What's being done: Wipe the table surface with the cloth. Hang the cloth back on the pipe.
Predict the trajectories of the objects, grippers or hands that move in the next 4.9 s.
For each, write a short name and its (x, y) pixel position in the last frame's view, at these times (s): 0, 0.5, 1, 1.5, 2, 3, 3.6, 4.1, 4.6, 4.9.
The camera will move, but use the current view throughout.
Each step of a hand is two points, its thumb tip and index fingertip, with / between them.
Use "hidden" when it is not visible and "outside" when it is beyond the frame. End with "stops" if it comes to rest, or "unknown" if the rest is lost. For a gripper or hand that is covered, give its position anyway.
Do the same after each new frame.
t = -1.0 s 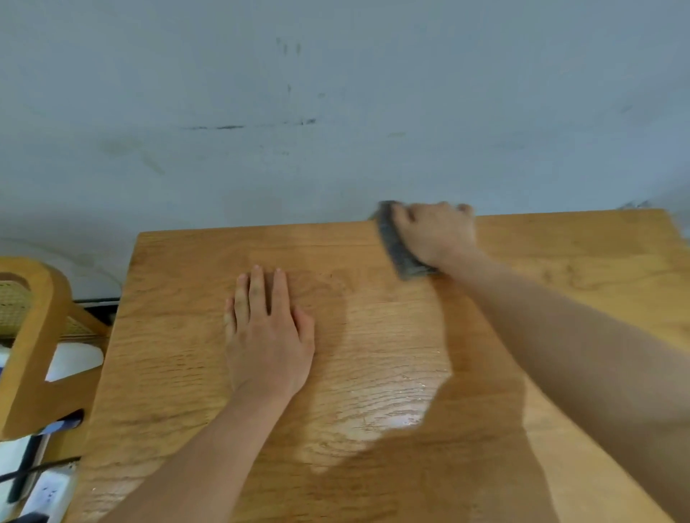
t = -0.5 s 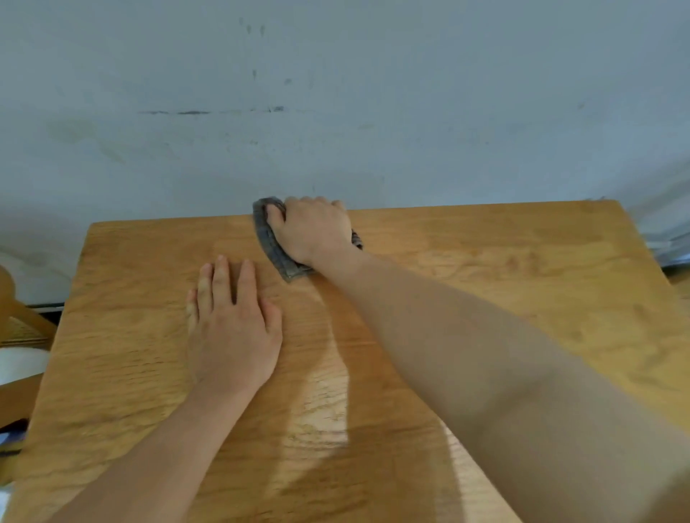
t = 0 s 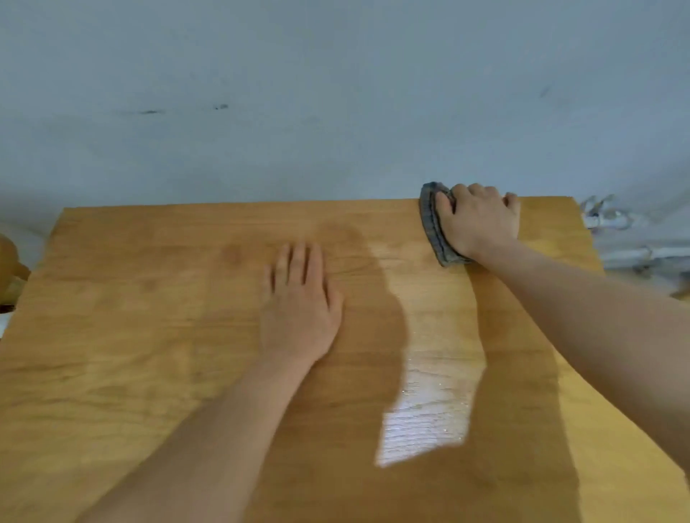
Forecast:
gray striped cloth: (442, 226) (448, 226) (534, 212) (605, 378) (513, 464) outside outside outside hidden outside
left hand: (329, 276)/(307, 241) (446, 320)/(429, 278) (444, 321)/(428, 281) (446, 320)/(429, 278) (445, 322)/(432, 277) outside outside outside unknown
right hand: (444, 194)/(457, 205) (447, 194)/(458, 209) (558, 177)/(556, 203) (632, 353)/(634, 373) (487, 484)/(517, 436) outside outside outside unknown

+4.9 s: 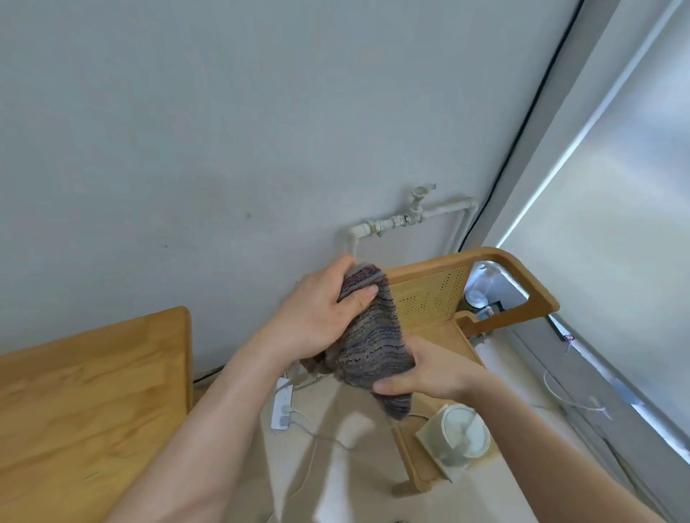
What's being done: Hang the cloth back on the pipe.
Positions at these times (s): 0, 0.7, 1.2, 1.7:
gray striped cloth: (367, 338) (374, 230) (366, 222) (364, 226)
left hand: (377, 282)/(360, 282) (335, 227)/(342, 218) (339, 232)/(345, 222) (340, 229)/(345, 227)
right hand: (371, 384)/(365, 366) (411, 214)/(406, 220) (392, 205)/(398, 200) (389, 213)/(388, 214)

